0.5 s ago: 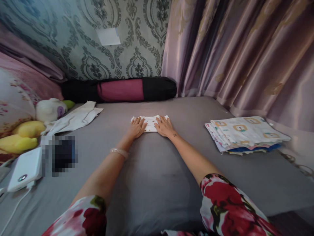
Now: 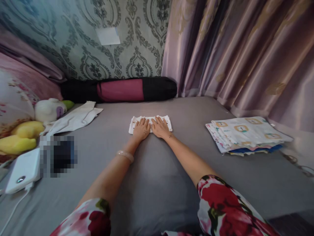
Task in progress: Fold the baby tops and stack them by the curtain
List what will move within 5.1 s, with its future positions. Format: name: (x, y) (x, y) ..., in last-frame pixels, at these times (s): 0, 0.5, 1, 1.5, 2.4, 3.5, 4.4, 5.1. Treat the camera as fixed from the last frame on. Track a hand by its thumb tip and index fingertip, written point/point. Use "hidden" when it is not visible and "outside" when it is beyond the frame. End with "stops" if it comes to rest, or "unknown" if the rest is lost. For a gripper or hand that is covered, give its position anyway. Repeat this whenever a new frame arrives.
left hand: (149, 125)/(149, 120) (146, 123)/(145, 121) (140, 124)/(141, 122) (136, 125)/(136, 122) (126, 125)/(130, 121) (137, 126)/(137, 120) stops
right hand: (152, 124)/(151, 119) (149, 124)/(149, 119) (146, 124)/(145, 120) (141, 126)/(141, 120) (134, 124)/(136, 118) (140, 123)/(140, 118) (148, 124)/(148, 118) (154, 121)/(158, 116)

